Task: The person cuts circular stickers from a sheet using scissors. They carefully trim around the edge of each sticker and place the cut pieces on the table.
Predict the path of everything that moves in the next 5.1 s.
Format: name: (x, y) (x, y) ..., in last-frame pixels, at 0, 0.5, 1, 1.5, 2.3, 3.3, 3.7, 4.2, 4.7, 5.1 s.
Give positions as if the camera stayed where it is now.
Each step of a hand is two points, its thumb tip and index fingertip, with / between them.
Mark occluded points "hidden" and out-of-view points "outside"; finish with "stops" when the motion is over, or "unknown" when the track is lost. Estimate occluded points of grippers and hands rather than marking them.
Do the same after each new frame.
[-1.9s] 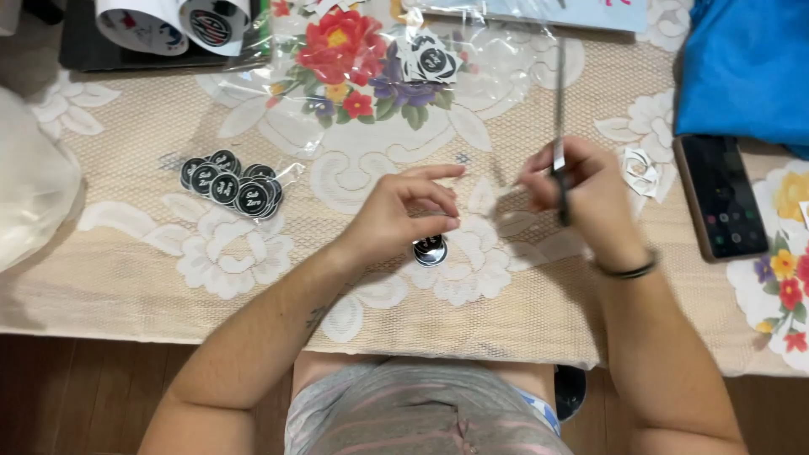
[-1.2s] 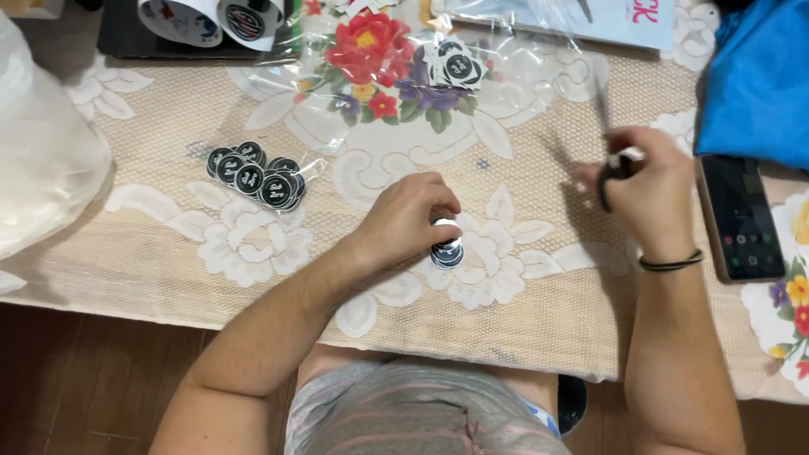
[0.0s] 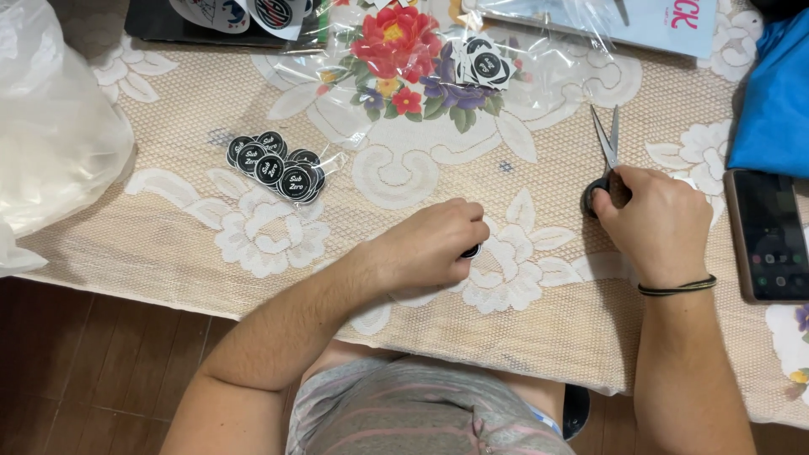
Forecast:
small stack of round black stickers: (469, 250) (492, 226) (512, 204) (522, 192) (442, 30) (552, 16) (462, 136) hidden hidden hidden
clear bag of round black stickers: (288, 139) (288, 139) (288, 139) (315, 144) (290, 143) (453, 159) (444, 174) (385, 154) (300, 149) (298, 148)
left hand: (458, 257)/(459, 257) (497, 227)/(500, 221) (490, 225)/(508, 183) (366, 44)/(362, 48) (335, 20)/(324, 31) (548, 80)/(450, 44) (530, 94)/(446, 66) (359, 95)/(258, 95) (322, 14)/outside (445, 197)/(418, 119)
right hand: (604, 193)/(625, 205) (519, 210)/(493, 228) (518, 215)/(513, 210) (527, 204)/(526, 206) (449, 51)/(442, 47) (577, 37)/(595, 25) (575, 48)/(554, 64) (691, 7)/(702, 1) (590, 91)/(634, 60) (581, 84)/(605, 52)

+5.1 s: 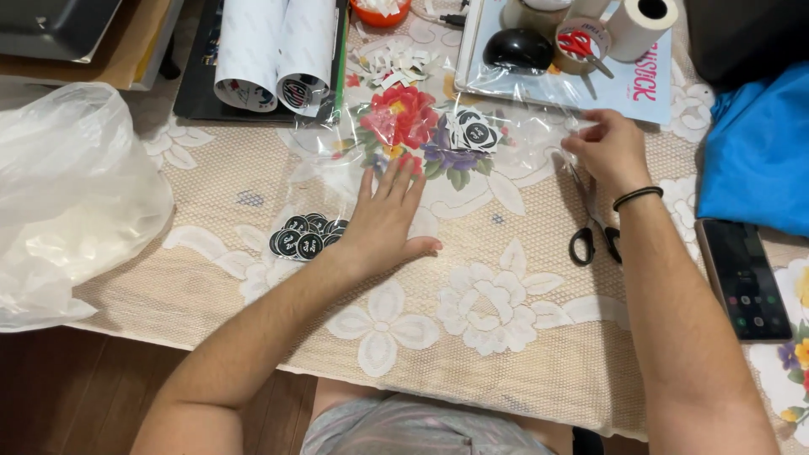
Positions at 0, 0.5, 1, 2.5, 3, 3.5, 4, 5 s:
clear plastic bag: (512, 130) (487, 138) (466, 144) (419, 126) (418, 131) (469, 155) (471, 165) (504, 145)
stack of square white-backed stickers: (473, 130) (473, 130) (473, 130) (423, 133) (441, 104) (509, 156) (492, 297) (465, 282)
left hand: (445, 247)/(421, 180) (448, 224)/(431, 176) (503, 189)/(503, 177) (461, 195)/(450, 174) (447, 159)/(437, 164) (421, 151)/(394, 139) (421, 155)/(417, 142) (476, 117)/(493, 93)
right hand: (561, 147)/(580, 120) (554, 147)/(565, 140) (514, 194)/(515, 185) (426, 152)/(441, 123) (439, 110)/(448, 100) (501, 166)/(511, 153) (499, 309)/(487, 288) (578, 44)/(572, 21)

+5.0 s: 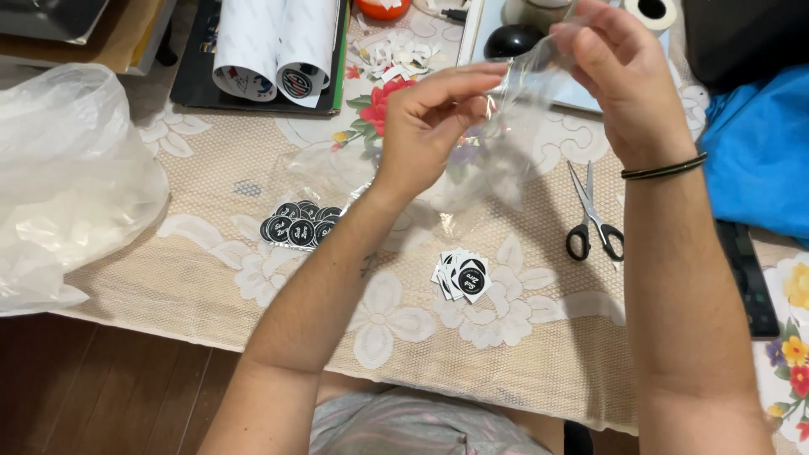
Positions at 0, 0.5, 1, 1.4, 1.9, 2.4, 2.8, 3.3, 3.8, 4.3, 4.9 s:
clear bag of round black stickers: (310, 198) (310, 198) (310, 198) (310, 198) (310, 198) (310, 198) (310, 198) (333, 204) (350, 198) (284, 204) (391, 178)
clear plastic bag: (512, 126) (527, 99) (518, 58) (503, 145) (495, 144) (490, 139) (500, 137) (481, 145) (449, 131) (391, 134) (447, 139)
left hand: (479, 107)/(498, 82) (471, 81)/(469, 34) (472, 131)/(473, 71) (458, 141)/(458, 79) (447, 168)/(444, 91) (483, 213)/(483, 128) (405, 195)/(416, 157) (338, 149)/(343, 141) (357, 136)/(369, 131) (251, 157)/(266, 155) (422, 99)/(416, 116)
right hand: (581, 37)/(576, 15) (621, 45)/(617, 10) (573, 103)/(604, 91) (555, 151)/(558, 119) (552, 174)/(611, 84) (511, 174)/(497, 159) (542, 154)/(548, 150) (556, 148)/(554, 139) (493, 69)/(482, 77) (428, 68)/(421, 70) (462, 102)/(468, 73)

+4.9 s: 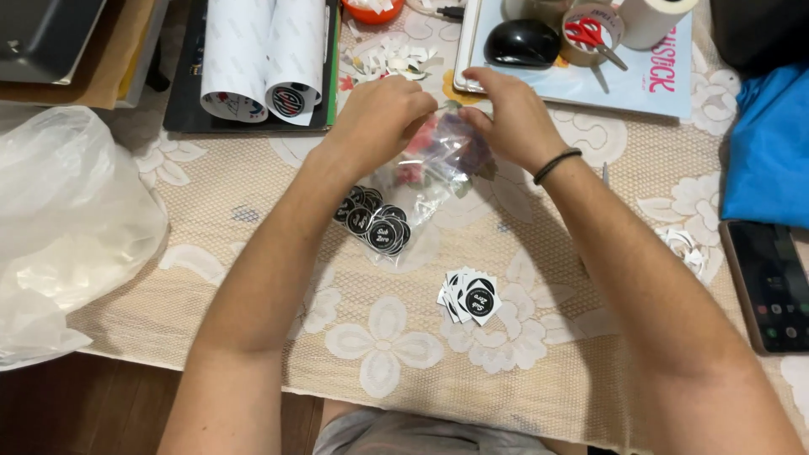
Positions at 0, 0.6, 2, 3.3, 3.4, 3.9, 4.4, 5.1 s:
black-handled scissors: (605, 179) (611, 222) (606, 223) (600, 216) (604, 216) (579, 240) (583, 263) (579, 263)
single black sticker on white square: hidden hidden (483, 240) (468, 237) (466, 239) (476, 237) (509, 269) (523, 285)
left hand: (417, 112)/(411, 131) (482, 321)/(496, 282) (485, 244)/(486, 233) (469, 242)/(480, 227) (470, 242)/(481, 234) (482, 239)/(480, 236) (516, 273)/(513, 254) (513, 277)/(512, 257)
right hand: (461, 111)/(465, 78) (595, 253)/(617, 222) (784, 235)/(755, 207) (591, 247)/(598, 217) (593, 246)/(604, 211) (547, 262)/(565, 239) (534, 293)/(552, 281) (538, 296)/(548, 280)

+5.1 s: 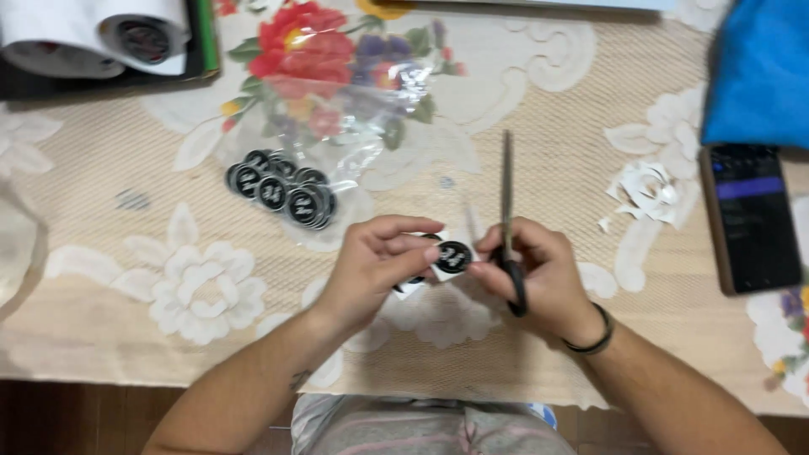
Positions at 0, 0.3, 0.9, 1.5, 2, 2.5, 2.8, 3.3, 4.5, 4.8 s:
black-handled scissors: (507, 234) (504, 226) (504, 226) (705, 150) (720, 229) (717, 310) (779, 291) hidden (520, 336) (520, 332)
single black sticker on white square: (453, 258) (456, 257) (449, 259) (511, 178) (504, 215) (491, 252) (490, 243) (540, 241) (490, 237) (488, 246)
left hand: (437, 253)/(440, 225) (433, 260)/(442, 227) (457, 266)/(460, 251) (538, 196)/(503, 210) (524, 244)/(516, 258) (511, 289)/(500, 294) (513, 241)/(492, 244) (557, 290)/(567, 243) (492, 226)/(493, 219) (498, 236)/(492, 244)
right hand: (470, 269)/(482, 247) (477, 264)/(488, 242) (470, 255)/(488, 238) (555, 165)/(605, 128) (553, 203)/(616, 175) (547, 236)/(615, 213) (548, 244)/(595, 220) (585, 249)/(656, 233) (437, 319)/(479, 290) (439, 317)/(488, 288)

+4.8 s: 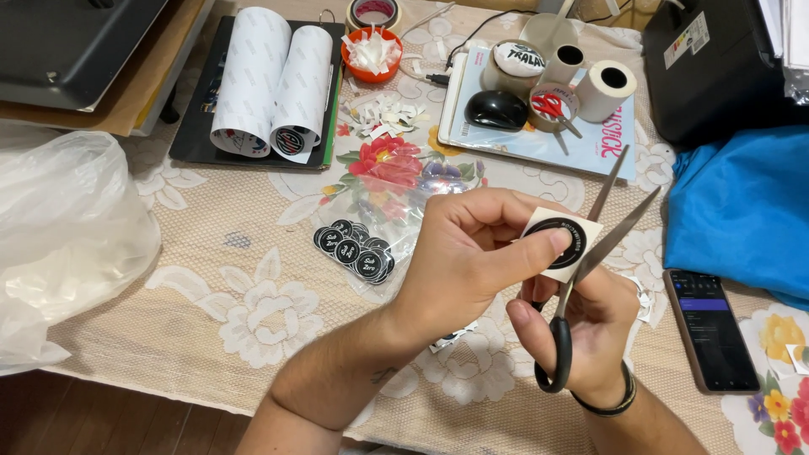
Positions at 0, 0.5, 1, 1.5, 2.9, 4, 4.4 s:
single black sticker on white square: (559, 243) (557, 242) (550, 239) (540, 239) (542, 225) (556, 237) (553, 236)
left hand: (565, 236)/(560, 244) (563, 238)/(558, 242) (559, 236)/(554, 230) (551, 237)/(543, 231) (560, 243)/(563, 205) (567, 234)/(566, 230) (563, 233)/(565, 217)
right hand: (514, 304)/(539, 299) (517, 301)/(533, 299) (519, 300)/(542, 313) (518, 304)/(544, 319) (523, 303)/(552, 325) (524, 294)/(548, 301) (526, 293)/(554, 309)

